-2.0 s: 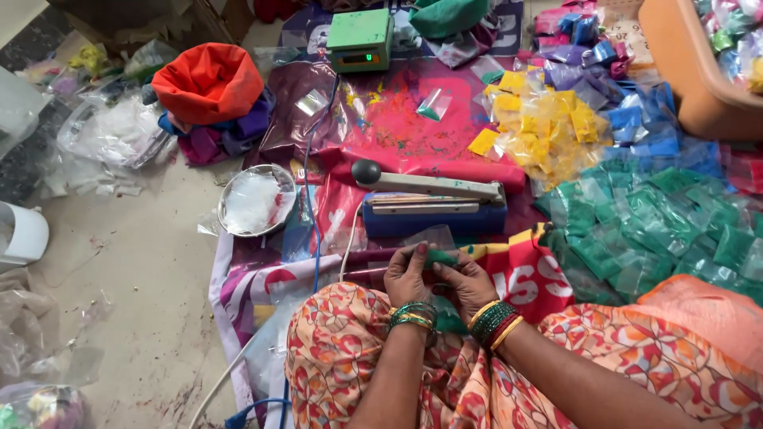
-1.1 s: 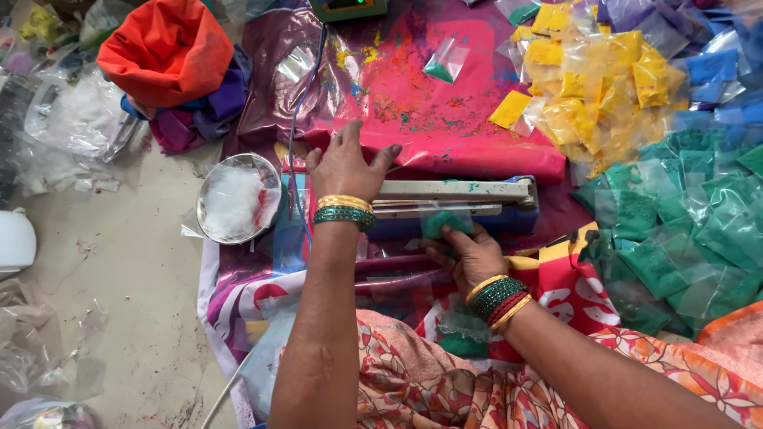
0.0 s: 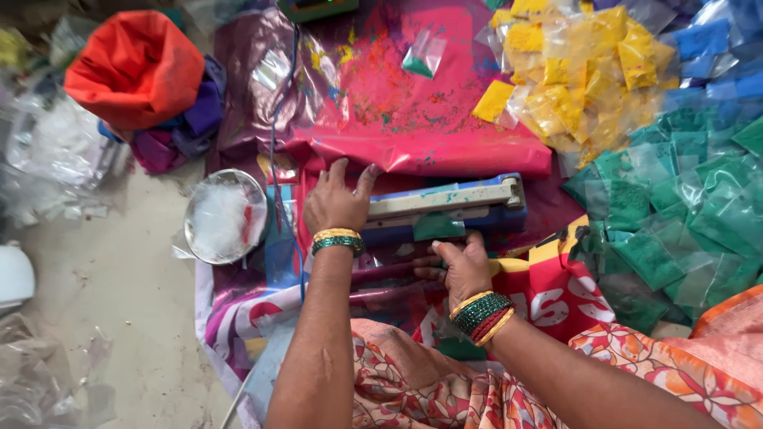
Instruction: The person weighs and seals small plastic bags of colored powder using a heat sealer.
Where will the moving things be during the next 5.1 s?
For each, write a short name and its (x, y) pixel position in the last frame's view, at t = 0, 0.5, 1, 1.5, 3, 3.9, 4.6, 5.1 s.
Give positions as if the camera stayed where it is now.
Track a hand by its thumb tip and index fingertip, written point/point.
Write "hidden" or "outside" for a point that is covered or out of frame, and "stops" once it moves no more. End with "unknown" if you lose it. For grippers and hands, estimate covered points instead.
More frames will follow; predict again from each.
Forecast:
small bag of green powder: (438, 224) (441, 224) (437, 222) (429, 236) (463, 284) (469, 275) (479, 274) (547, 216)
left hand: (375, 169)/(341, 160) (292, 198)/(293, 189) (419, 215)/(416, 219) (410, 241)/(405, 238) (441, 282)/(439, 278) (449, 283)/(449, 281) (452, 273)/(451, 277) (435, 266)/(438, 265)
right hand: (437, 244)/(447, 235) (450, 222)/(446, 222) (452, 219)/(446, 217) (443, 224)/(437, 217) (477, 282)/(477, 268) (486, 261)/(496, 242) (494, 272)/(500, 243) (573, 221)/(601, 199)

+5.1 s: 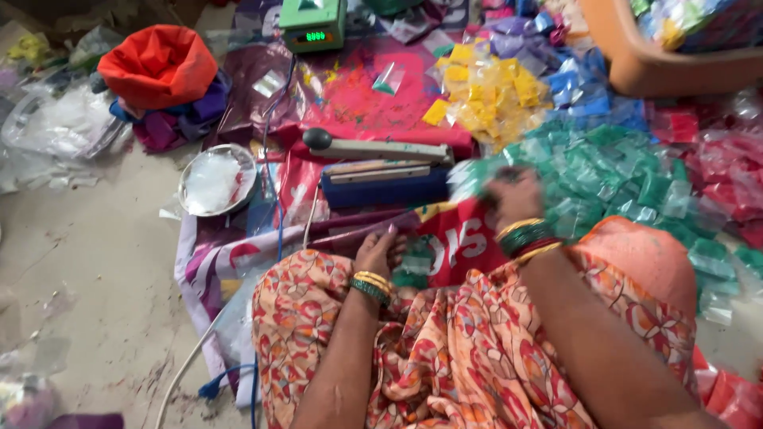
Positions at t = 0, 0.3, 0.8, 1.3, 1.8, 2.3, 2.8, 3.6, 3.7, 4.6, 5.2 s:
small bag of green powder: hidden hidden (408, 257) (408, 233) (401, 229) (383, 223) (384, 226) (416, 252) hidden hidden hidden
left hand: (390, 226)/(393, 230) (362, 218)/(365, 217) (391, 234)/(374, 225) (385, 221)/(384, 223) (384, 225)/(383, 222) (367, 221)/(366, 220) (370, 224)/(368, 224) (402, 249)/(394, 240) (402, 247)/(391, 233) (465, 303)/(466, 292) (463, 304)/(462, 285)
right hand: (489, 181)/(507, 166) (555, 168)/(587, 168) (416, 251)/(411, 238) (425, 226)/(421, 218) (431, 226)/(429, 214) (422, 282)/(418, 272) (428, 256)/(425, 237) (429, 240)/(425, 229) (425, 244)/(423, 233) (431, 296)/(427, 289) (427, 287)/(422, 284)

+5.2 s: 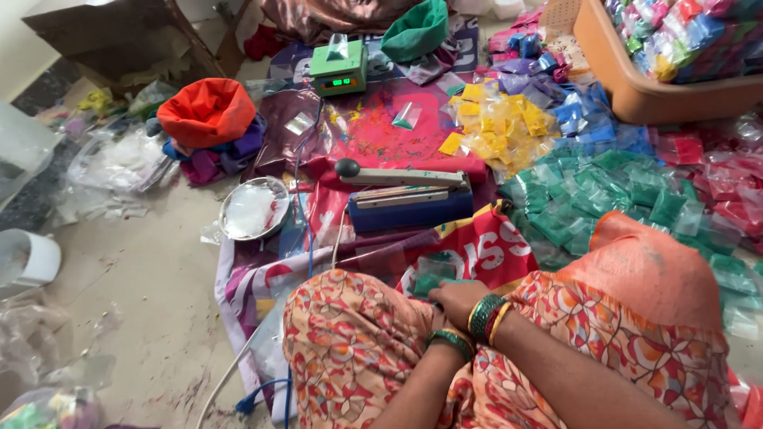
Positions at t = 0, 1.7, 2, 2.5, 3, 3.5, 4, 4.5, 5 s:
small bag of green powder: (407, 117) (417, 117) (443, 220) (446, 228) (433, 232) (416, 220) (414, 218) (422, 216) (425, 210)
left hand: (478, 324)/(476, 305) (498, 299)/(489, 281) (437, 233)/(425, 214) (436, 229)/(441, 229) (409, 218)/(409, 215) (372, 136)/(355, 121) (380, 149)/(356, 140) (379, 136)/(360, 130) (372, 162)/(354, 153)
right hand: (443, 302)/(438, 300) (432, 113)/(427, 103) (462, 217)/(452, 207) (464, 230)/(461, 205) (438, 236)/(434, 236) (421, 219)/(421, 219) (418, 213)/(420, 214) (424, 211)/(427, 211) (428, 207)/(430, 207)

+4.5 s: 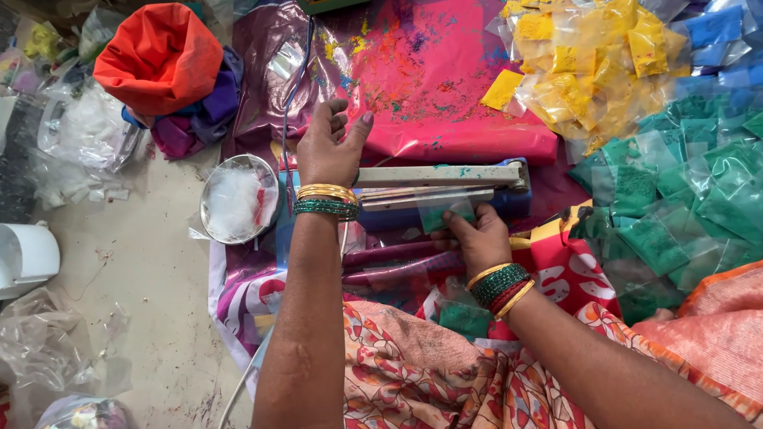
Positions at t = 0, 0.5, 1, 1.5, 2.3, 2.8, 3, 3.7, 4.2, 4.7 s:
small bag of green powder: (446, 213) (451, 206) (448, 210) (454, 213) (457, 204) (450, 222) (445, 237) (460, 263) (458, 280) (459, 257)
left hand: (369, 116)/(342, 104) (368, 150)/(341, 135) (370, 154)/(346, 155) (376, 158)/(355, 169) (442, 199)/(440, 198) (432, 226)/(429, 220) (428, 241)/(426, 234) (443, 256)/(444, 248) (395, 249)/(438, 245) (446, 258)/(446, 253)
right hand: (448, 212)/(453, 208) (453, 206)/(458, 202) (470, 213)/(475, 219) (470, 217)/(467, 219) (478, 201)/(473, 199) (462, 215)/(468, 202) (451, 229)/(451, 227) (481, 255)/(477, 248) (477, 270)/(474, 264) (475, 254)/(473, 245)

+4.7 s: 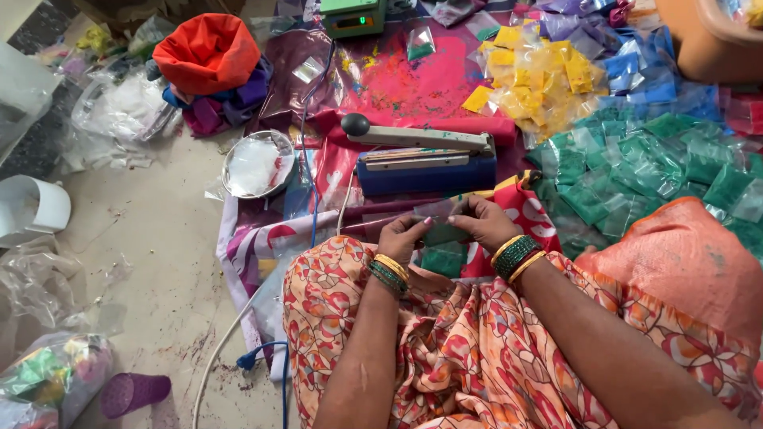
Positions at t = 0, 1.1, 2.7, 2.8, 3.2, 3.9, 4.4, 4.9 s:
small bag of green powder: (420, 44) (420, 44) (420, 44) (431, 24) (400, 7) (471, 189) (463, 202) (436, 191)
right hand: (452, 217)/(451, 212) (455, 224)/(457, 223) (454, 53)/(465, 53) (453, 54)/(462, 53) (458, 83)/(463, 75) (478, 215)/(469, 192) (474, 220)/(475, 209) (441, 211)/(440, 204)

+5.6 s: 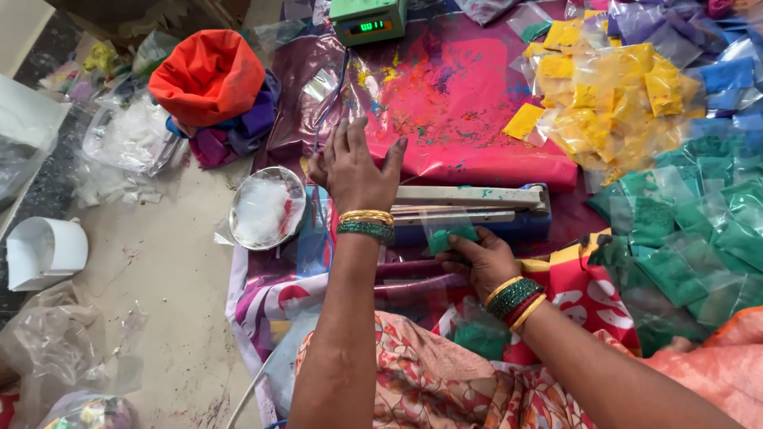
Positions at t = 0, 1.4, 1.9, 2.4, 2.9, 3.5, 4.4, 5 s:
small bag of green powder: (449, 232) (466, 233) (476, 232) (478, 230) (475, 227) (449, 289) (487, 294) (495, 291)
left hand: (405, 142)/(361, 119) (400, 169)/(370, 168) (314, 192)/(311, 179) (457, 227)/(458, 230) (458, 222)/(455, 222) (434, 289)/(435, 286) (470, 288)/(471, 286) (473, 289)/(472, 288)
right hand: (453, 237)/(452, 231) (499, 240)/(485, 246) (492, 231)/(484, 241) (494, 230)/(487, 228) (495, 222)/(488, 220) (459, 283)/(458, 282) (507, 304)/(503, 292) (511, 296)/(502, 285)

